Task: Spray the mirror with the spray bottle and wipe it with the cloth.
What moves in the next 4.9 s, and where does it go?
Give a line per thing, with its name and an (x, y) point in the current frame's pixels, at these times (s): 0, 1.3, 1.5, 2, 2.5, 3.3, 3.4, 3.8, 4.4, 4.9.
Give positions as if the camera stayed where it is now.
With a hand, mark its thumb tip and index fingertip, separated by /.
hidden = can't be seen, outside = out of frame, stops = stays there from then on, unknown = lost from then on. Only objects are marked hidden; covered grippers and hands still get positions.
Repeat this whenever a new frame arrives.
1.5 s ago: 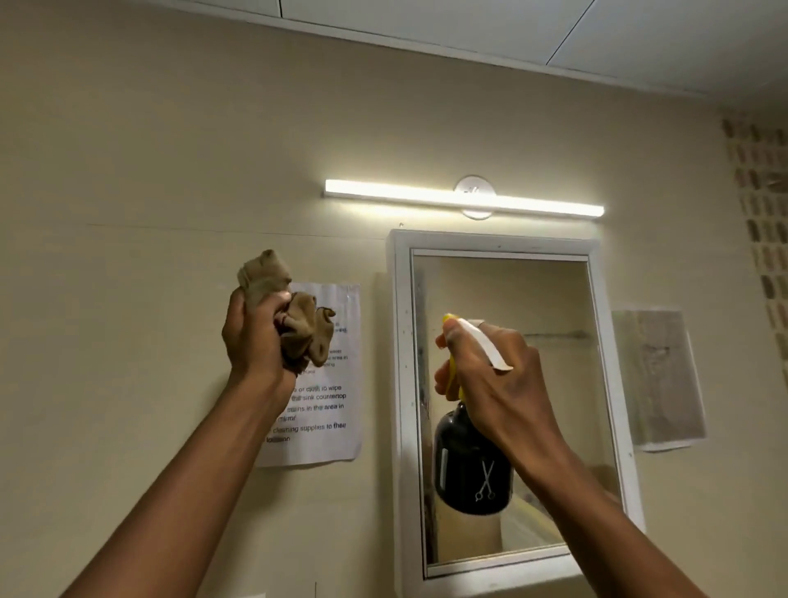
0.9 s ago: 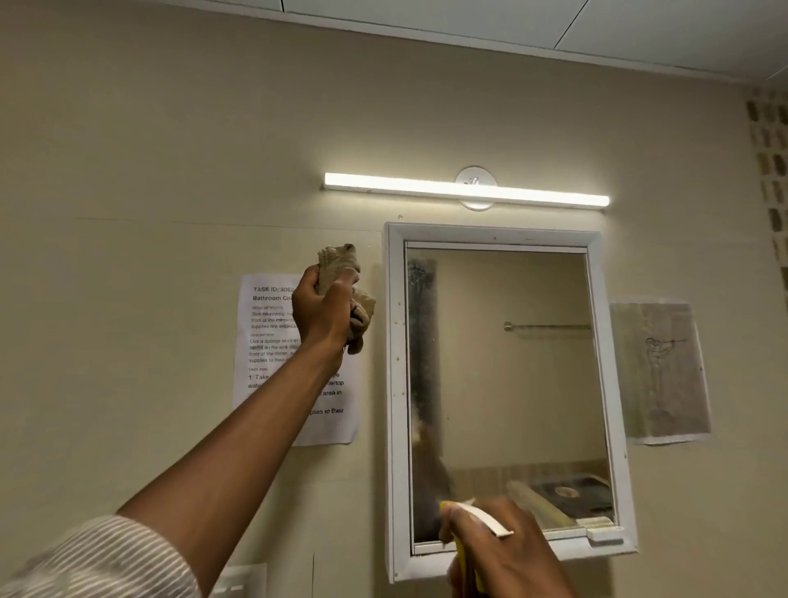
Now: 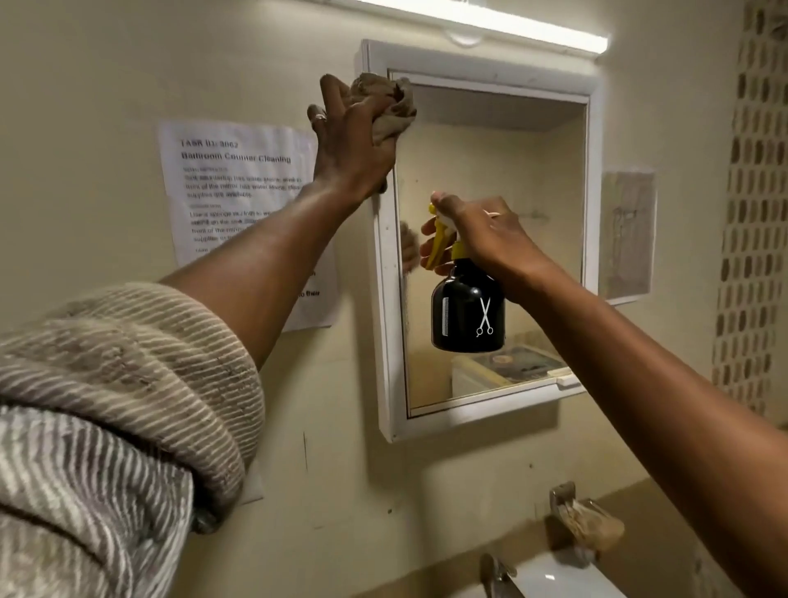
brown cloth: (382, 106) (391, 425) (362, 313) (376, 57) (388, 287) (359, 422) (341, 349) outside (443, 38) (516, 58)
black spray bottle with yellow trigger: (468, 296) (492, 362) (497, 360) (508, 358) (498, 354) (503, 322) (490, 284) (516, 188) (627, 201) (606, 230)
left hand: (393, 132)/(396, 110) (408, 437)/(419, 425) (378, 329)/(393, 310) (384, 69)/(394, 61) (396, 313)/(407, 295) (378, 398)/(378, 380) (366, 331)/(362, 305) (393, 34)/(402, 27) (446, 64)/(444, 40) (517, 80)/(519, 65)
right hand: (437, 195)/(431, 238) (460, 251)/(445, 289) (468, 249)/(450, 287) (480, 244)/(461, 282) (471, 245)/(451, 283) (485, 192)/(459, 235) (476, 134)/(451, 183) (532, 70)/(513, 107) (640, 98)/(614, 133) (611, 126)/(587, 159)

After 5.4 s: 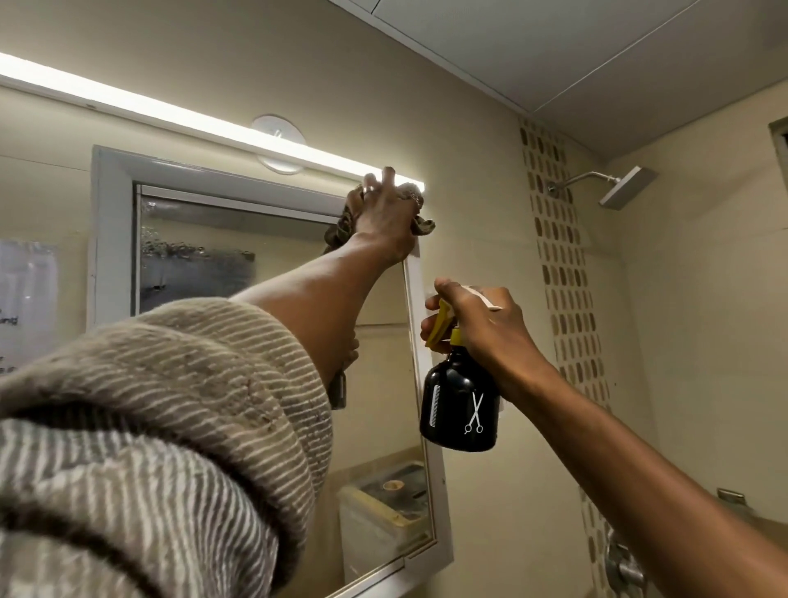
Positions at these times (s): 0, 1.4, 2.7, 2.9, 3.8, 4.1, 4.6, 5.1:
brown cloth: (392, 210) (415, 451) (364, 336) (404, 340) (414, 460) (432, 520) (444, 552) outside
black spray bottle with yellow trigger: (461, 385) (529, 475) (557, 582) outside outside outside outside outside
left hand: (401, 234)/(412, 219) (464, 481)/(469, 438) (376, 349)/(368, 336) (419, 348)/(423, 340) (471, 489)/(470, 457) (470, 544)/(469, 511) outside/(472, 565) outside
right hand: (446, 280)/(432, 309) (499, 364)/(484, 397) (495, 471)/(492, 495) (506, 515)/(510, 537) (549, 471)/(546, 510) (590, 481)/(588, 523) (620, 469)/(612, 511) (579, 466)/(568, 514)

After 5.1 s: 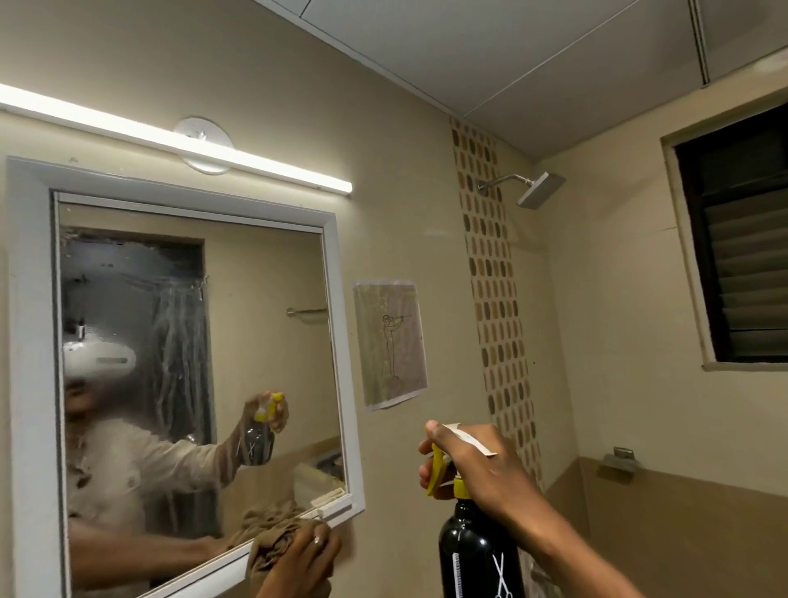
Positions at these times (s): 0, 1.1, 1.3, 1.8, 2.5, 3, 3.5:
brown cloth: (277, 543) outside outside outside (273, 552) (235, 591) (315, 546)
black spray bottle with yellow trigger: (478, 543) outside outside outside outside outside outside
left hand: outside/(313, 583) outside outside outside (308, 584)/(290, 539) outside/(254, 570) (328, 574)/(330, 525)
right hand: (431, 420)/(422, 456) outside outside outside outside outside (439, 583)/outside

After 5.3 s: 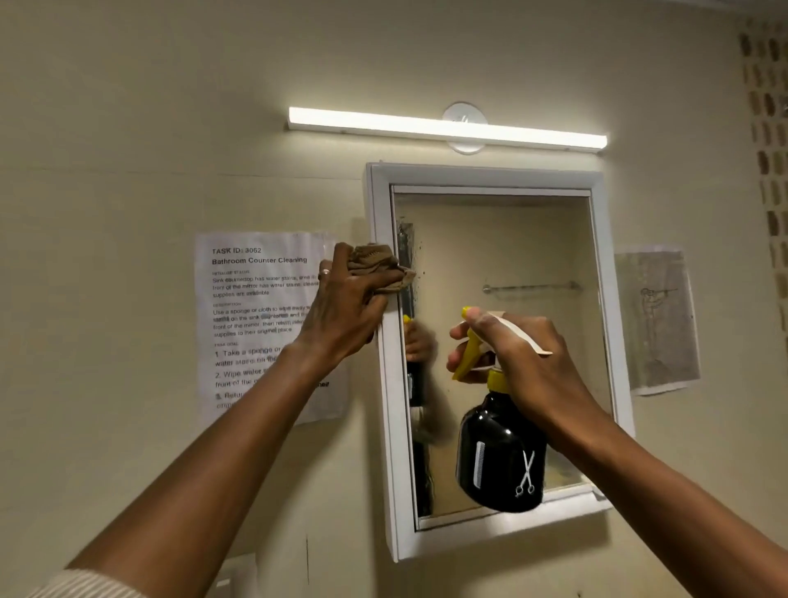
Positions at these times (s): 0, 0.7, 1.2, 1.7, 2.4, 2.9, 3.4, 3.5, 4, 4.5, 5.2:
brown cloth: (376, 265) (398, 525) (394, 346) (389, 168) (489, 171) (567, 194) (596, 310) (600, 367) (618, 469) (538, 497) (388, 563)
black spray bottle with yellow trigger: (500, 434) (499, 479) (516, 460) (513, 304) (598, 352) (725, 372) outside outside outside (785, 497) (562, 540)
left hand: (379, 296)/(397, 277) (403, 562)/(431, 523) unknown
right hand: (474, 309)/(452, 339) (475, 347)/(454, 376) (485, 321)/(457, 357) (506, 178)/(483, 218) (595, 229)/(567, 261) (713, 252)/(682, 283) outside outside outside (743, 366)/(713, 392) (518, 408)/(493, 435)

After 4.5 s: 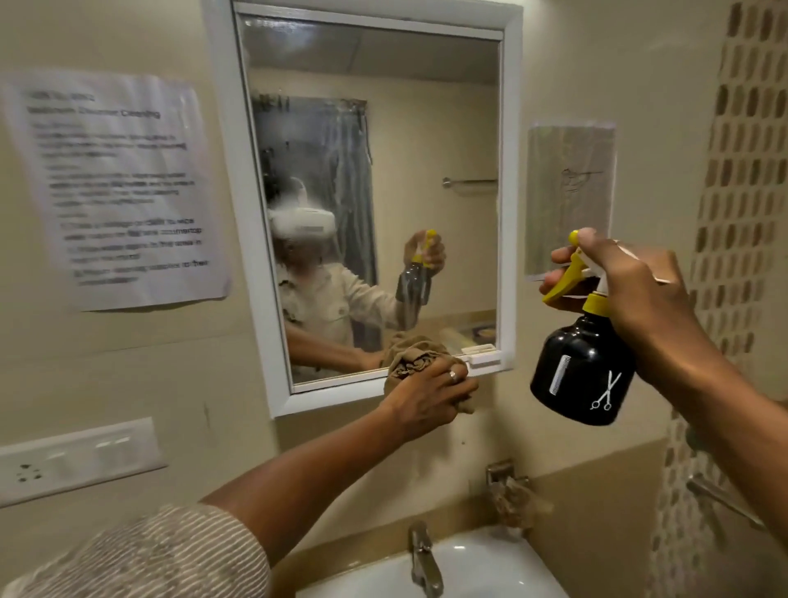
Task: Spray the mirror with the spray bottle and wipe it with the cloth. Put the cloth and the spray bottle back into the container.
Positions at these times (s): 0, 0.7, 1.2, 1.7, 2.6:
brown cloth: (419, 366) (253, 418) outside outside outside
black spray bottle with yellow trigger: (586, 351) (373, 390) (38, 552) outside outside
left hand: (431, 409)/(429, 409) (210, 443)/(259, 428) outside outside outside
right hand: (583, 230)/(554, 259) (342, 271)/(322, 299) (0, 442)/(16, 473) outside outside

